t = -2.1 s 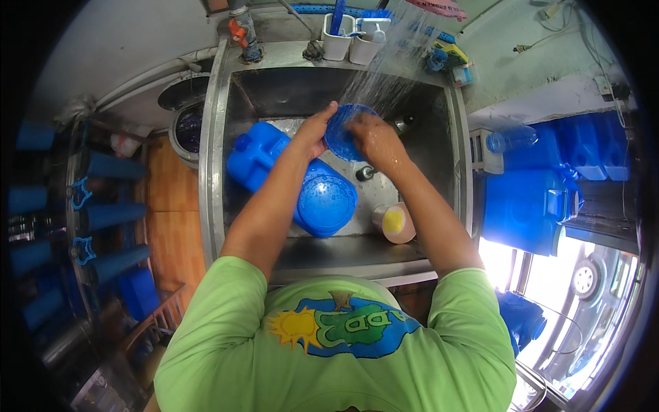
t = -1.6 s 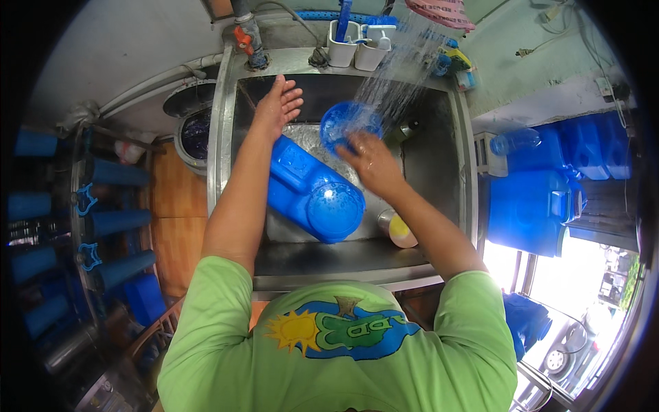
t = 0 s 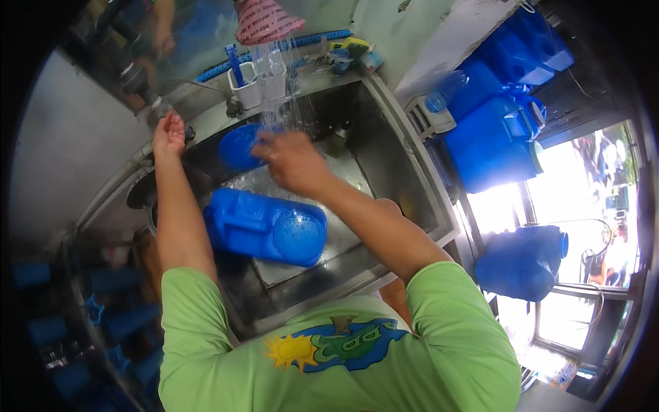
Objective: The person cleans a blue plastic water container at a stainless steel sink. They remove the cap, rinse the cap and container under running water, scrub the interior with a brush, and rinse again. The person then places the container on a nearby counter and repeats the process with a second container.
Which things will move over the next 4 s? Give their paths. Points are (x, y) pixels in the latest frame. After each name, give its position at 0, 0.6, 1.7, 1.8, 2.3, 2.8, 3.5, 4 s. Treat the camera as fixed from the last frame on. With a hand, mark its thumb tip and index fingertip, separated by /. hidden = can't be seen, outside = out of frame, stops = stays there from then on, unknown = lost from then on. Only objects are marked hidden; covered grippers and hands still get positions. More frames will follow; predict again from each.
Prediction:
large round blue lid: (243, 147) (344, 194) (338, 189) (340, 188) (322, 194) (327, 181) (336, 150) (522, 200)
left hand: (161, 118)/(169, 114) (203, 118)/(207, 120) (311, 68)/(279, 68) (314, 64)/(281, 66) (324, 48)/(283, 50) (349, 72)/(328, 38) (327, 175)/(342, 120) (508, 217)/(535, 185)
right hand: (287, 156)/(269, 141) (346, 188)/(349, 187) (342, 186)/(342, 183) (342, 185)/(343, 182) (323, 193)/(326, 186) (326, 180)/(328, 171) (379, 207)/(378, 194) (511, 301)/(515, 303)

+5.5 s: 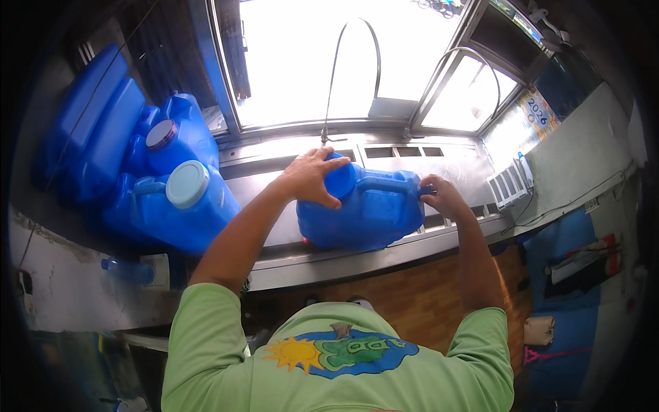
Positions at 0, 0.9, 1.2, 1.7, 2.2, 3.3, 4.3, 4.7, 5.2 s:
blue plastic water container: (360, 206) (360, 207) (361, 207) (366, 213) (363, 215) (465, 183) (457, 192) stops
large round blue lid: (338, 175) (339, 172) (339, 172) (340, 200) (334, 201) (480, 173) (475, 223) (467, 266) (467, 266)
small blue spout cap: (426, 188) (428, 201) (427, 200) (429, 193) (419, 178) (464, 121) stops
left hand: (333, 207)/(346, 159) (338, 203)/(346, 156) (336, 203)/(347, 156) (331, 230)/(355, 184) (308, 221)/(306, 172) (419, 251)/(414, 230) outside outside outside
right hand: (422, 199)/(422, 188) (423, 205)/(428, 204) (429, 202)/(434, 203) (425, 183)/(429, 193) (418, 184)/(419, 185) (481, 197)/(494, 177) outside outside outside

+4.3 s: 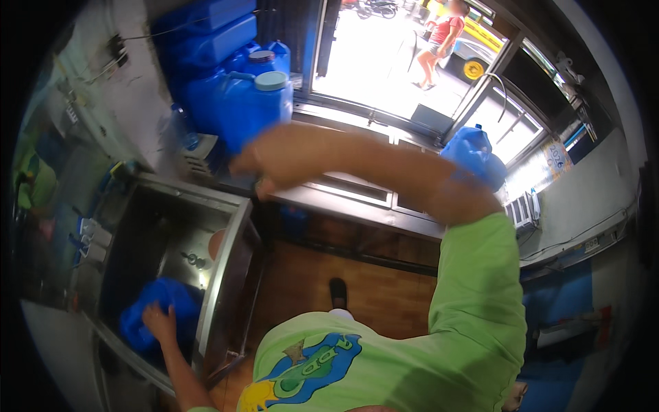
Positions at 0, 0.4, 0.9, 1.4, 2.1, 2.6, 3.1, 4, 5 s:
blue plastic water container: (160, 314) (148, 321) (148, 322) (147, 318) (144, 330) (153, 327) (156, 330) (151, 342) (154, 336)
large round blue lid: (462, 166) (445, 161) stops
large round blue lid: (162, 299) (159, 292) (158, 300) (163, 296) (171, 286) (176, 288) (179, 288) stops
small blue spout cap: hidden hidden hidden (128, 328) (144, 339) (152, 345) (159, 346) (159, 352) (166, 355)
left hand: (170, 311)/(154, 300) (170, 298)/(143, 282) (155, 315)/(134, 309) (136, 334)/(132, 331) (154, 343)/(140, 339) (158, 344)/(154, 346) (161, 344)/(160, 351) (159, 350)/(142, 340) (174, 354)/(164, 349)
right hand: (260, 197)/(237, 171) (158, 245)/(156, 223) (191, 311)/(171, 288) (173, 316)/(161, 288) (185, 297)/(153, 279) (185, 305)/(157, 285) (188, 303)/(160, 287) stops

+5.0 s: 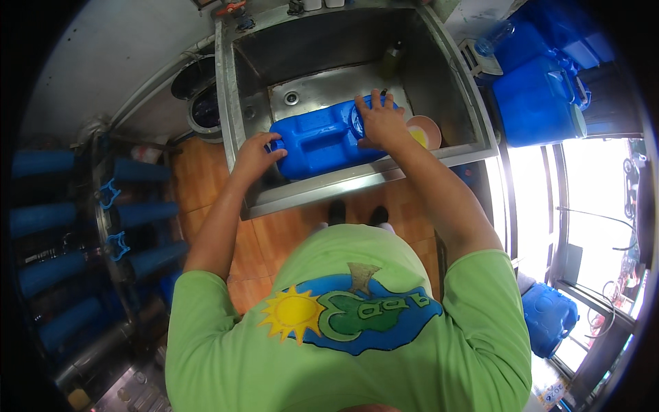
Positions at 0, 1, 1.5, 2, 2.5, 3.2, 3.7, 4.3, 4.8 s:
blue plastic water container: (327, 139) (339, 133) (341, 133) (342, 133) (338, 143) (344, 133) (353, 120) (326, 116) (312, 105)
large round blue lid: (372, 119) (375, 112) (397, 69) (334, 89) (332, 101) (327, 94) (371, 72) outside outside
translucent inner lid: hidden hidden (375, 121) (374, 121) (375, 128) (370, 76) (372, 72) outside outside
small blue spout cap: (275, 145) (317, 108) (318, 108) (318, 108) (318, 108) (312, 105) (364, 77) outside outside
left hand: (285, 153)/(279, 137) (330, 107)/(315, 105) (319, 88)/(314, 98) (331, 88)/(313, 97) (331, 104)/(312, 110) (325, 101)/(310, 104) (363, 114)/(347, 77) (327, 125)/(305, 131) (308, 93)/(308, 102)
right hand: (365, 145)/(359, 97) (357, 148)/(338, 108) (403, 56)/(398, 48) (376, 104)/(370, 97) (377, 109)/(374, 106) (376, 69)/(374, 64) (382, 73)/(382, 68) (398, 22)/(399, 16) (455, 94)/(459, 79)

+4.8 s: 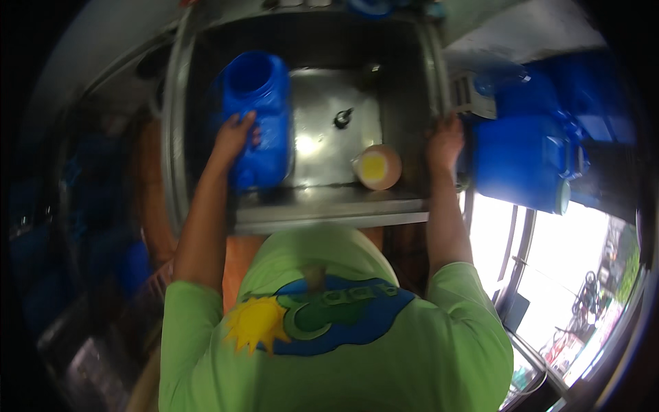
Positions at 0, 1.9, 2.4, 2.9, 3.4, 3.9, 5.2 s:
small knife: hidden (264, 162) (265, 169) (267, 156) (270, 171) (442, 108) hidden
left hand: (254, 111)/(255, 117) (250, 179)/(243, 171) (248, 178)/(240, 172) (248, 177)/(242, 175) (245, 177)/(241, 172) (246, 178)/(243, 174) (152, 119)/(151, 118)
right hand: (430, 133)/(440, 117) (271, 164)/(279, 156) (271, 169)/(279, 161) (273, 160)/(282, 154) (281, 168)/(283, 163) (443, 114)/(445, 112) (357, 200)/(365, 181)

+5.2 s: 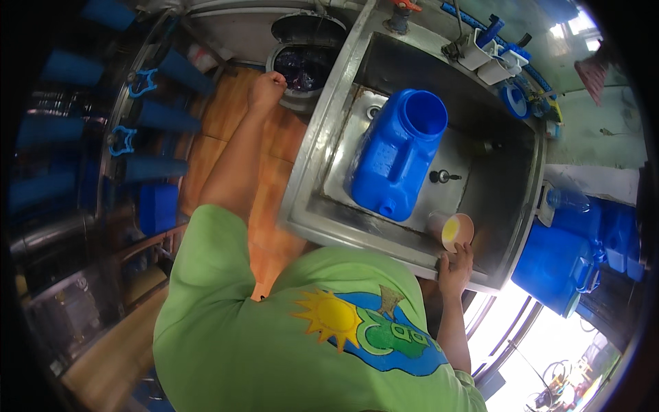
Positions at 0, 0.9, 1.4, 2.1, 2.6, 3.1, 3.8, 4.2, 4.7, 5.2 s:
blue and white toothbrush: hidden hidden hidden hidden (496, 54) (506, 190) (445, 232) (450, 228) (462, 228) (424, 189)
left hand: (284, 83)/(282, 82) (401, 78)/(396, 75) (406, 153)/(391, 137) (391, 169)/(386, 156) (390, 171)/(384, 156) (389, 166)/(382, 151) (390, 169)/(384, 156) (389, 166)/(383, 154) (394, 168)/(388, 155) (398, 171)/(393, 156)
right hand: (445, 257)/(457, 245) (444, 260)/(455, 252) (441, 253)/(450, 248) (499, 91)/(502, 85) (503, 53)/(500, 51) (526, 181)/(521, 177) (445, 237)/(444, 237) (457, 228)/(457, 227) (473, 237)/(471, 240) (424, 203)/(427, 208)

